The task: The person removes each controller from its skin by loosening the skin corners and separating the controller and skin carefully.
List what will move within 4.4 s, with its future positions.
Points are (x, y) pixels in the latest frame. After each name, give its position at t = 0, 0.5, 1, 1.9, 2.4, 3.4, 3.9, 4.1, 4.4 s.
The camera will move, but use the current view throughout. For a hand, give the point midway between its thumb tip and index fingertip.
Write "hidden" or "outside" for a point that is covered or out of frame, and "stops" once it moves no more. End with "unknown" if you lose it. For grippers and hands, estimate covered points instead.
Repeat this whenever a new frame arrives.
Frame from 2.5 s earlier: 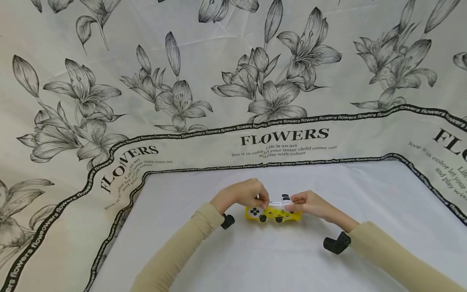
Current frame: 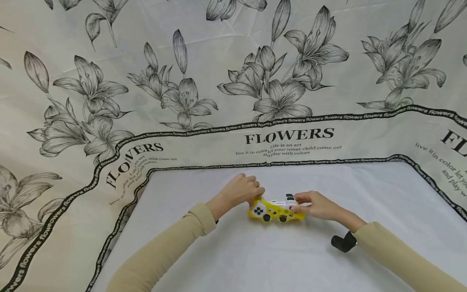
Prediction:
left hand: (262, 202) (261, 198) (263, 201) (261, 207) (273, 205) (275, 214) (268, 215) (267, 215) (265, 211)

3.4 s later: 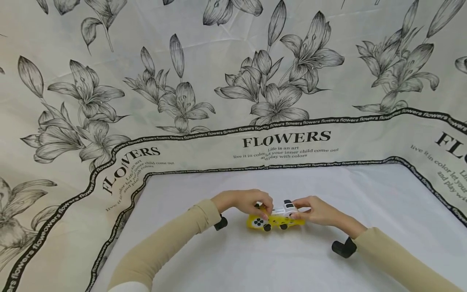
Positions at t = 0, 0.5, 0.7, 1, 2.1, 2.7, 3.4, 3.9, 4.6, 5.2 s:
left hand: (273, 218) (266, 219) (266, 218) (263, 215) (259, 212) (258, 213) (259, 216) (258, 216) (255, 216) (254, 217)

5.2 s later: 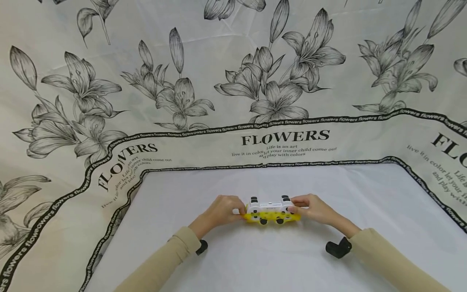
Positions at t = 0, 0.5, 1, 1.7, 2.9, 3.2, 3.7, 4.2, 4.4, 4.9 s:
left hand: (253, 215) (251, 217) (250, 220) (254, 217) (261, 202) (263, 198) (261, 199) (260, 200) (260, 199) (259, 195)

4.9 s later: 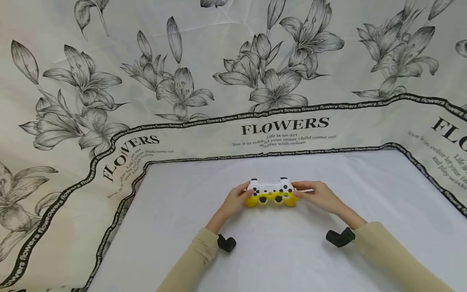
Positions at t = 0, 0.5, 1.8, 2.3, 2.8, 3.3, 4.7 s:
right hand: (299, 188) (299, 183) (287, 195) (286, 194) (286, 194) (285, 195) (289, 203)

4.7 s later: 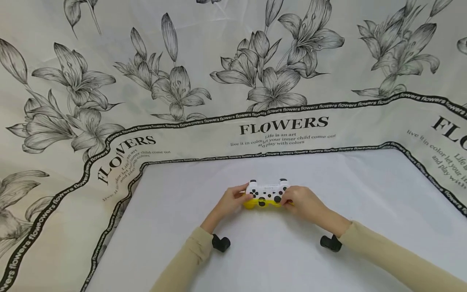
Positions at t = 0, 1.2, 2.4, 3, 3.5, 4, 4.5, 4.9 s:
yellow silicone controller skin: (268, 203) (257, 201) (257, 204) (258, 203) (269, 203) stops
left hand: (259, 189) (258, 186) (259, 186) (259, 186) (258, 188) (256, 195) stops
right hand: (289, 204) (270, 199) (272, 207) (277, 204) (286, 192) (298, 194) stops

